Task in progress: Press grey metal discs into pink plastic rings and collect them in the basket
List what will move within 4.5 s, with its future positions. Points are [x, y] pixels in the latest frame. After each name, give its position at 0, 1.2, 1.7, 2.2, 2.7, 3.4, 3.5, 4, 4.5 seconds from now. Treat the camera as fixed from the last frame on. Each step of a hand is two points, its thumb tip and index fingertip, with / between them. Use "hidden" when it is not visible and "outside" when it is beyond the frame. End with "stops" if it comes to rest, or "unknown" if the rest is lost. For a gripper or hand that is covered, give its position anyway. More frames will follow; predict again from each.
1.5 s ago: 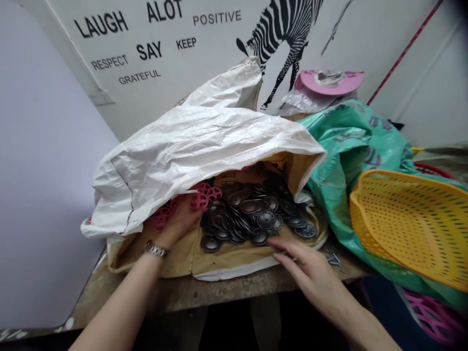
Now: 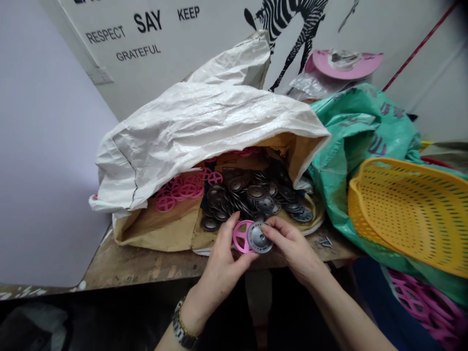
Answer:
pink plastic ring: [244, 237] [264, 257] [267, 259] [398, 219] [410, 242] stops
grey metal disc: [260, 237] [264, 266] [266, 262] [394, 222] [402, 232] [411, 243] stops
grey metal disc: hidden hidden hidden hidden hidden [255, 237] [253, 228] [272, 249] [270, 260]
left hand: [255, 250]/[242, 215] [258, 258]/[265, 264] [266, 275]/[268, 255] [277, 239]/[273, 217] [267, 197]/[258, 189] [256, 252]/[253, 221] [237, 226]/[236, 208] [222, 186]/[216, 188] [222, 185]/[217, 185]
right hand: [261, 225]/[264, 234] [264, 261]/[261, 262] [269, 269]/[265, 259] [391, 228]/[385, 212] [402, 214]/[396, 207] [254, 235]/[252, 234] [252, 228]/[253, 231] [270, 245]/[270, 249] [272, 255]/[271, 262]

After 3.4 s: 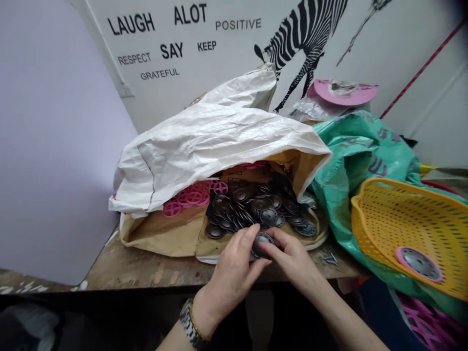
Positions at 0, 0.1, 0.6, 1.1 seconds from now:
grey metal disc: [262, 244] [260, 235] [277, 257] [276, 268]
left hand: [262, 259]/[260, 227] [244, 232]/[244, 214] [229, 195]/[223, 196] [229, 194]/[224, 194]
right hand: [261, 242]/[259, 241] [259, 234]/[260, 238] [276, 253]/[276, 258] [278, 263]/[276, 270]

